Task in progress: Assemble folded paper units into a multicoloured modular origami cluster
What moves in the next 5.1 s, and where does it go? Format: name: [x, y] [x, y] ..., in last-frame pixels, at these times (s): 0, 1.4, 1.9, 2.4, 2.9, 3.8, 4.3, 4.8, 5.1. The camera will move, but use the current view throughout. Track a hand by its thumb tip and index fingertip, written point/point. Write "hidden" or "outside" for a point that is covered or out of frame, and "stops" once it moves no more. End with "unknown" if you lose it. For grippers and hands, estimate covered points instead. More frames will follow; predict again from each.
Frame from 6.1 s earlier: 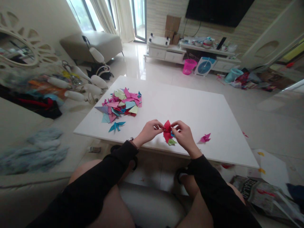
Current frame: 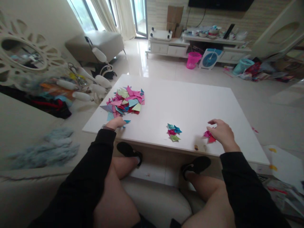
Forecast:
bright blue origami crane: [124, 123] [172, 129] [172, 129] [172, 129] [171, 130] [170, 123] [172, 123] [205, 130] [212, 139]
left hand: [127, 123]/[125, 124] [170, 132]/[170, 126] [171, 133]/[172, 130] [171, 132]/[169, 129] [172, 134]/[170, 131] [168, 126]/[168, 125] [171, 128]/[169, 126] [169, 127]/[167, 123] [168, 126]/[166, 122]
right hand: [208, 127]/[208, 124] [174, 126]/[175, 130] [173, 126]/[174, 131] [183, 120]/[179, 123] [173, 129]/[173, 127] [177, 126]/[180, 122] [174, 126]/[174, 127] [209, 131]/[208, 133] [218, 143]/[217, 144]

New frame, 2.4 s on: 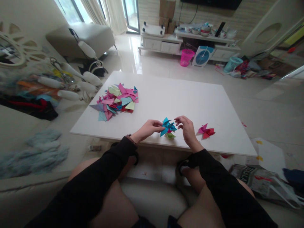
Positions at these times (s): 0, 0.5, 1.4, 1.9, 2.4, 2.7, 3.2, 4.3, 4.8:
bright blue origami crane: [167, 127] [166, 128] [165, 121] [167, 120] [201, 126] [207, 135] [202, 132] [197, 134] [201, 134]
left hand: [166, 130]/[164, 127] [168, 132]/[166, 129] [164, 124]/[163, 123] [166, 126]/[165, 124] [164, 125]/[162, 121] [163, 124]/[161, 120] [161, 123]/[159, 119] [160, 121]/[158, 119] unknown
right hand: [178, 117]/[174, 121] [168, 127]/[168, 125] [172, 124]/[176, 119] [169, 124]/[169, 125] [203, 128]/[203, 130] [212, 138]/[211, 140] [207, 136]/[207, 136] [202, 131]/[207, 136] [199, 127]/[202, 130]

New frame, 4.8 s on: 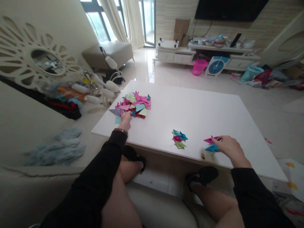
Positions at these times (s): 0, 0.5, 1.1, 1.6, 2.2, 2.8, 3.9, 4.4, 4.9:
pale blue folded paper plane: hidden [130, 112] [176, 122] [177, 129] [169, 127] [167, 126] [165, 125] [168, 125] [168, 126]
right hand: [212, 139]/[215, 142] [208, 137]/[211, 141] [177, 129]/[175, 129] [178, 132]/[179, 136] [169, 139]/[172, 142] [169, 139]/[172, 141] [172, 138]/[171, 138] [169, 138]/[172, 142] [170, 138]/[171, 142]

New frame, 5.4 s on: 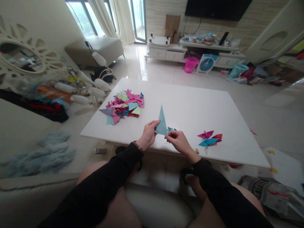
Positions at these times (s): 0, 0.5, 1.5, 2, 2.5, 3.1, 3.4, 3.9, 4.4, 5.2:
pale blue folded paper plane: [161, 124] [162, 124] [162, 125] [162, 126] [169, 128] [169, 128] [169, 128] [169, 129] [169, 128] [169, 132]
left hand: [161, 120]/[160, 123] [161, 120]/[160, 122] [160, 120]/[158, 123] [162, 120]/[159, 124] [169, 126]/[168, 128] [170, 127]/[167, 126] [170, 127]/[168, 126] [169, 125]/[169, 127] [168, 125]/[168, 128] [168, 124]/[167, 125]
right hand: [165, 136]/[166, 141] [165, 137]/[167, 141] [168, 137]/[172, 140] [175, 130]/[176, 133] [171, 129]/[170, 125] [169, 129]/[168, 127] [169, 129]/[170, 127] [171, 129]/[172, 131] [170, 130]/[171, 129] [168, 132]/[172, 127]

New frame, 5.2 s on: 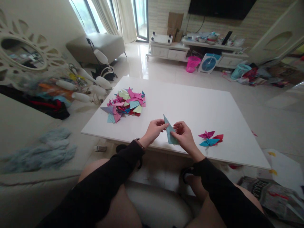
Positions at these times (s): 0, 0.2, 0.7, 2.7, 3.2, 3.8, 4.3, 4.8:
pale blue folded paper plane: [170, 131] [171, 123] [179, 115] [173, 103] stops
light green folded paper: [138, 110] [138, 110] [138, 110] hidden hidden [172, 117] [169, 115] [167, 116]
left hand: [170, 124]/[168, 124] [165, 117]/[162, 117] [164, 111]/[160, 114] [159, 99]/[159, 102] [146, 95]/[146, 98] [165, 121]/[173, 118] [166, 117]/[169, 116] [169, 119]/[172, 112]
right hand: [170, 131]/[174, 127] [173, 129]/[175, 130] [185, 119]/[188, 120] [133, 112]/[133, 111] [148, 101]/[148, 102] [177, 114]/[178, 113] [174, 116]/[176, 115] [174, 116]/[175, 118]

